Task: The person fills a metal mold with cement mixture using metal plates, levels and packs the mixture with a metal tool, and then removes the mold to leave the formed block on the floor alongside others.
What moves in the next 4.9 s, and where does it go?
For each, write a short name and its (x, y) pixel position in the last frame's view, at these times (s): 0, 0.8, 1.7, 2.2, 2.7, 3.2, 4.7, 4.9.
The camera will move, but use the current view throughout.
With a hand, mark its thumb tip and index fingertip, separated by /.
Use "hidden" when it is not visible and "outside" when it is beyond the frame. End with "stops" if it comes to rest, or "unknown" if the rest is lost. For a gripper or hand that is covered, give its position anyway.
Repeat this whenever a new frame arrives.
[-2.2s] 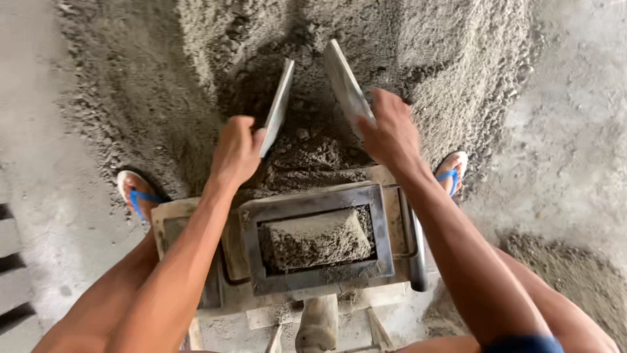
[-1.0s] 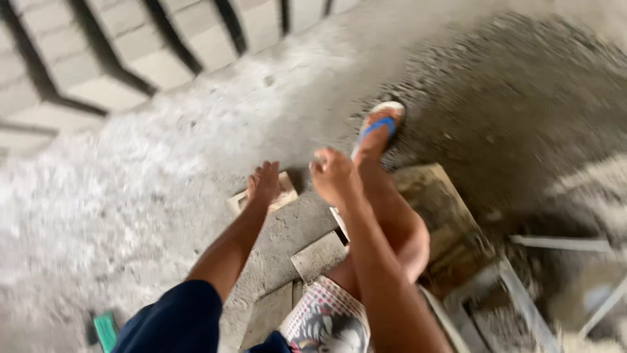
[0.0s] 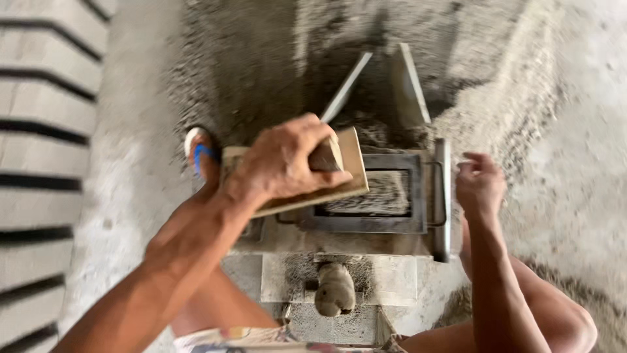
wooden tamper with handle: (309, 172) (376, 185) (354, 191) (359, 182) (357, 186) (353, 193) (365, 188) (368, 186)
metal pipe: (442, 200) (477, 185) (410, 215) (391, 227) (396, 236) (397, 241) (436, 194) (424, 178)
left hand: (347, 178)/(329, 147) (413, 207)/(394, 179) (336, 222)/(332, 169) (336, 222)/(333, 169) (335, 224)/(333, 170) (336, 224)/(331, 172) (378, 214)/(371, 177) (379, 209)/(373, 176)
right hand: (467, 163)/(466, 156) (473, 170)/(471, 179) (409, 199)/(423, 186) (387, 198)/(377, 221) (395, 200)/(389, 217) (393, 199)/(382, 224) (436, 197)/(437, 214) (426, 199)/(420, 188)

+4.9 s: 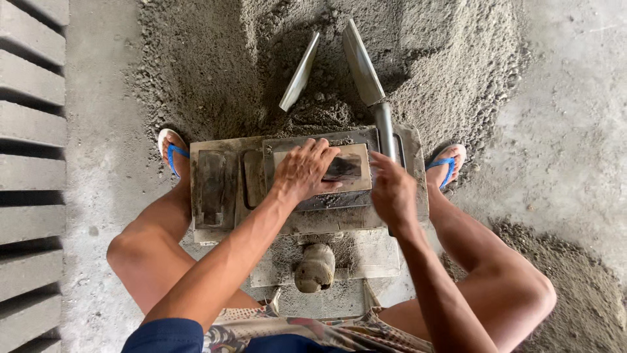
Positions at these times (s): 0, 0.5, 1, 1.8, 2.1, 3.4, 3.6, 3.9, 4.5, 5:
wooden tamper with handle: (328, 170) (217, 153) (134, 300) hidden hidden hidden hidden hidden hidden hidden
flat metal leveling plate: hidden hidden hidden hidden hidden (523, 343) outside (420, 331) (513, 349) (600, 239)
left hand: (340, 191)/(331, 159) (240, 179)/(224, 147) (158, 294)/(133, 284) (298, 164)/(294, 138) (319, 191)/(327, 160) (546, 346)/(527, 327) outside/(529, 342) outside/(520, 338) (616, 345)/(600, 318) (474, 174)/(472, 151)
right hand: (384, 177)/(379, 167) (262, 165)/(239, 137) (141, 293)/(123, 282) (348, 194)/(352, 176) (347, 174)/(363, 145) outside outside (415, 327)/(405, 326) outside (572, 268)/(592, 269)

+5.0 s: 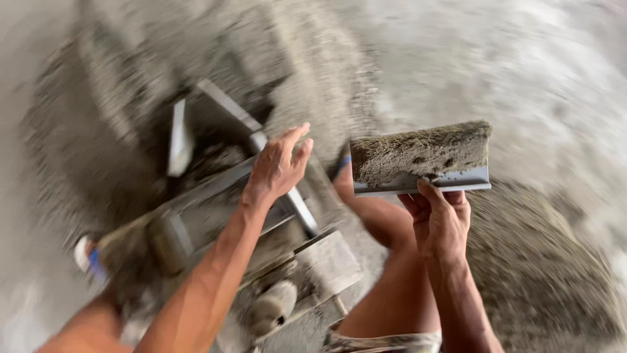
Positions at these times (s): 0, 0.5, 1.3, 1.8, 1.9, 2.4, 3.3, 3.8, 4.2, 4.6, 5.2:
flat metal leveling plate: (421, 160) (280, 199) (220, 216) (253, 186) (256, 182) (227, 167) (254, 199) (266, 160) (272, 182) (270, 190) (211, 162)
left hand: (310, 149)/(309, 134) (191, 213)/(189, 193) (165, 219)/(166, 197) (187, 217)/(184, 197) (186, 216)/(182, 195) (183, 217)/(182, 195) (187, 215)/(180, 195) (183, 213)/(179, 191) (187, 215)/(182, 195) (199, 217)/(185, 200) (115, 172)/(153, 146)
right hand: (416, 190)/(429, 184) (274, 213)/(290, 200) (219, 217)/(239, 177) (254, 189)/(273, 141) (261, 185)/(274, 142) (240, 168)/(247, 157) (262, 205)/(275, 172) (269, 160)/(279, 139) (264, 185)/(276, 168) (287, 195)/(289, 180) (234, 184)/(237, 178)

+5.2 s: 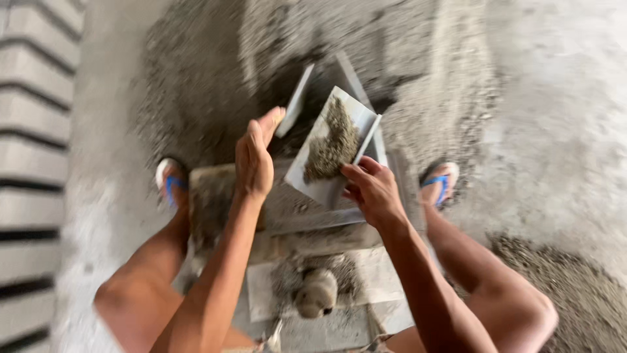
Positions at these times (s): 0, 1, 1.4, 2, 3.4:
metal pipe: (382, 152) (382, 152) (382, 152) (382, 152) (392, 220)
flat metal leveling plate: (333, 147) outside hidden hidden hidden
dark press plate with handle: (214, 208) (214, 208) (214, 208) (213, 210) (327, 191)
left hand: (261, 132)/(293, 117) (586, 291)/(569, 283) (359, 190)/(355, 192) (225, 204)/(199, 212) (349, 207)/(336, 175)
right hand: (346, 175)/(348, 170) (549, 320)/(556, 310) (384, 202)/(383, 197) (336, 207)/(332, 194) (403, 211)/(408, 202)

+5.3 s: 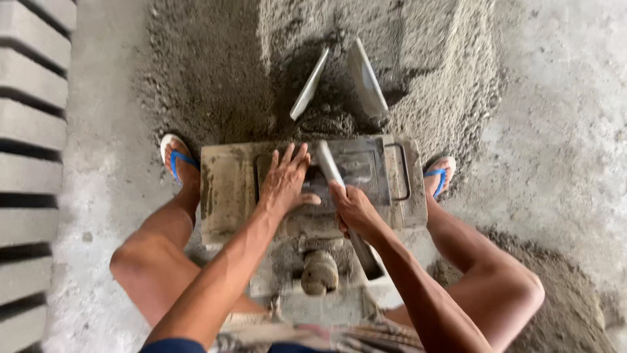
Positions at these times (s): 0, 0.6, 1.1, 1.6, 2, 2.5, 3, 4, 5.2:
metal block mold with handles: (331, 178) (331, 178) (331, 178) (331, 178) (331, 176) (329, 180) (331, 209) (333, 289) (323, 266)
metal pipe: (349, 210) (355, 205) (355, 181) (347, 215) (425, 191) (399, 185) stops
dark press plate with handle: (328, 175) (329, 175) (325, 177) (330, 176) (331, 178) (331, 178) (330, 212) (331, 298) (340, 280)
left hand: (322, 213)/(307, 165) (322, 213)/(306, 166) (322, 215)/(305, 169) (322, 212)/(306, 166) (268, 158)/(259, 162) (260, 159)/(260, 178) (258, 202)/(261, 219) (259, 261)/(258, 283) (354, 312)/(344, 276)
right hand: (338, 190)/(339, 203) (342, 188)/(343, 210) (341, 193)/(338, 213) (339, 198)/(341, 217) (407, 180)/(408, 203) (404, 188)/(410, 181) (380, 158)/(381, 157) (407, 258)/(399, 263) (382, 301)/(387, 273)

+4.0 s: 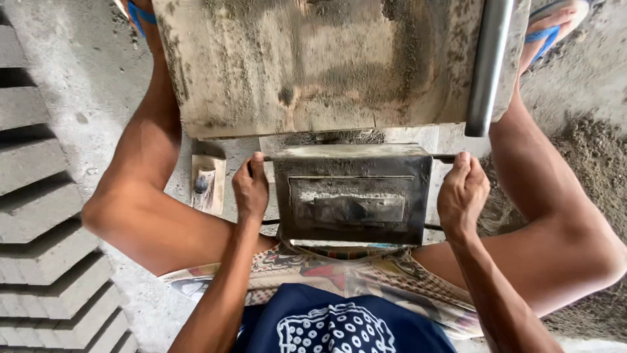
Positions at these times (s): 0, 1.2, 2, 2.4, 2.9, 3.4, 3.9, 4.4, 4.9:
metal block mold with handles: (353, 196) (342, 167) (342, 167) (342, 167) (342, 167) (342, 167) hidden hidden hidden
dark press plate with handle: (350, 204) (361, 194) (191, 57) (206, 68) (206, 68) hidden hidden hidden hidden
formed cement block: hidden hidden (326, 203) (326, 203) (340, 180) hidden hidden hidden outside
left hand: (261, 161)/(265, 184) (374, 232)/(367, 189) (223, 74)/(188, 69) (255, 132)/(260, 131) (258, 131)/(286, 144) unknown
right hand: (457, 161)/(444, 165) (415, 228)/(429, 195) (212, 52)/(171, 0) (437, 130)/(425, 124) (408, 150)/(383, 157) unknown

